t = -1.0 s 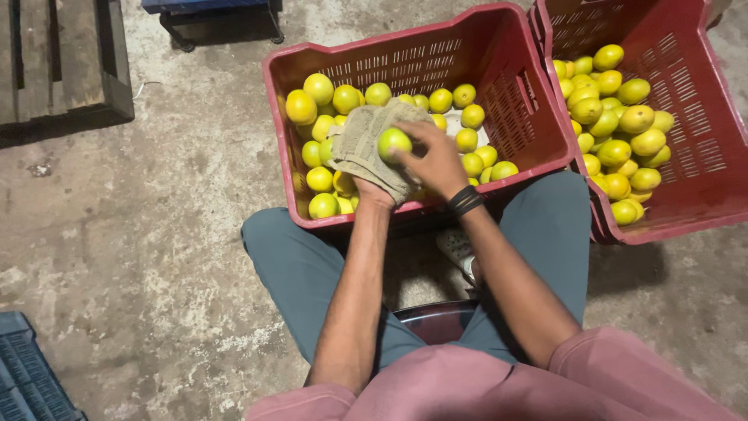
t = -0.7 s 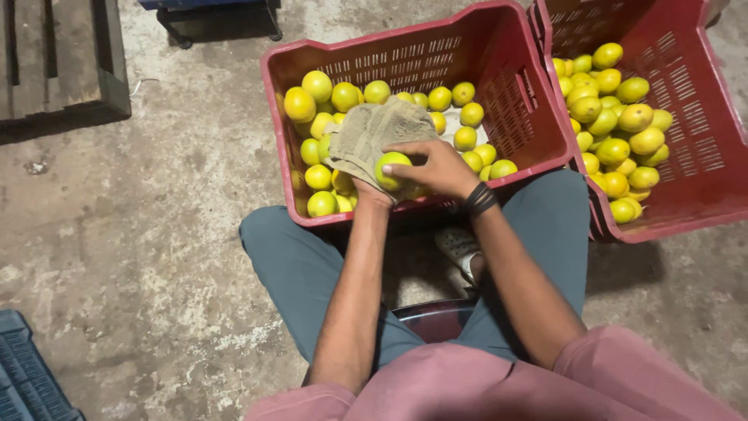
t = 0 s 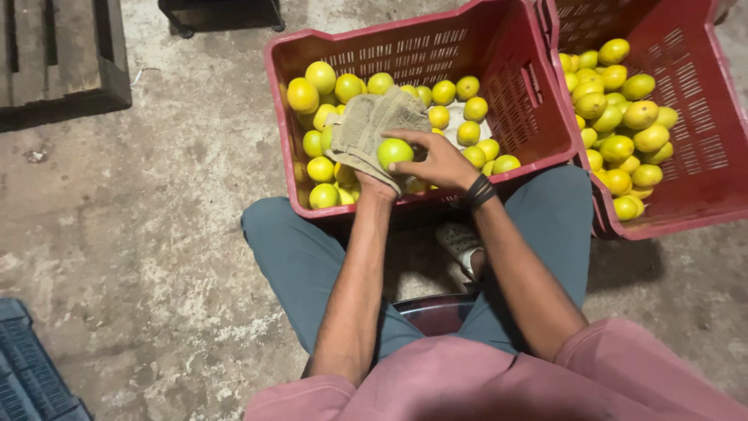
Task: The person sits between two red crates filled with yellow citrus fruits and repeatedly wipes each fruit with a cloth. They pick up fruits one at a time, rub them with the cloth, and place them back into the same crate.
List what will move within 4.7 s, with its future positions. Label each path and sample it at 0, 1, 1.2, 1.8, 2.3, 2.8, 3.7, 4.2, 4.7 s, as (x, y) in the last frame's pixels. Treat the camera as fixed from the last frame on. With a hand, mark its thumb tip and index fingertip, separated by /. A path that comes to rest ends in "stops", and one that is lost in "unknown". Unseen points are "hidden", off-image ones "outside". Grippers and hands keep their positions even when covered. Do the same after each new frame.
yellow-green citrus fruit: (395, 154) (398, 126) (392, 126) (541, 87) hidden hidden hidden hidden hidden
yellow-green citrus fruit: (473, 157) (473, 157) (473, 157) (473, 157) (473, 157) (446, 157) (396, 159) (392, 126) (395, 135)
right hand: (395, 170)/(383, 136) (401, 118)/(414, 105) (388, 143)/(392, 104) (579, 91)/(524, 84) (453, 143)/(458, 127) (459, 170)/(460, 153) (396, 172)/(394, 142) (395, 145)/(402, 109) (409, 123)/(413, 108)

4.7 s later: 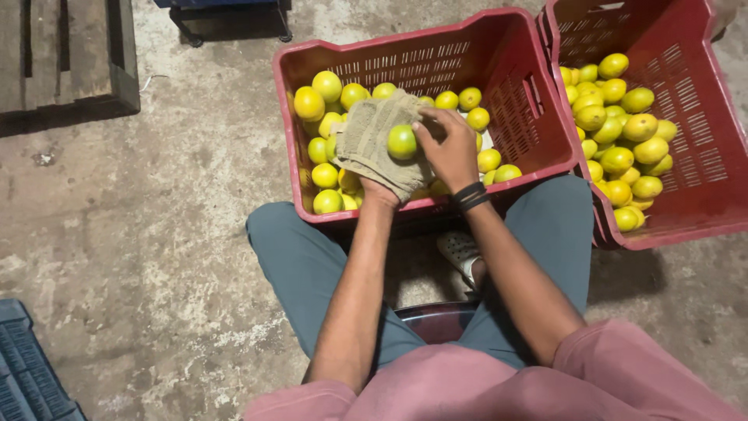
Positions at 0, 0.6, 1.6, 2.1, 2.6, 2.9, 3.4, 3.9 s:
beige cloth: (375, 143) (389, 133) (381, 146) (390, 130) (375, 143) (375, 144) (376, 140) (385, 141)
yellow-green citrus fruit: (403, 141) (402, 169) (403, 132) (394, 163) (403, 144) (399, 150) (401, 150) (415, 128)
right hand: (417, 130)/(421, 115) (394, 163)/(395, 141) (411, 125)/(413, 110) (401, 150)/(400, 147) (393, 160)/(403, 129) (406, 138)/(412, 122) (396, 167)/(403, 133) (419, 135)/(424, 112)

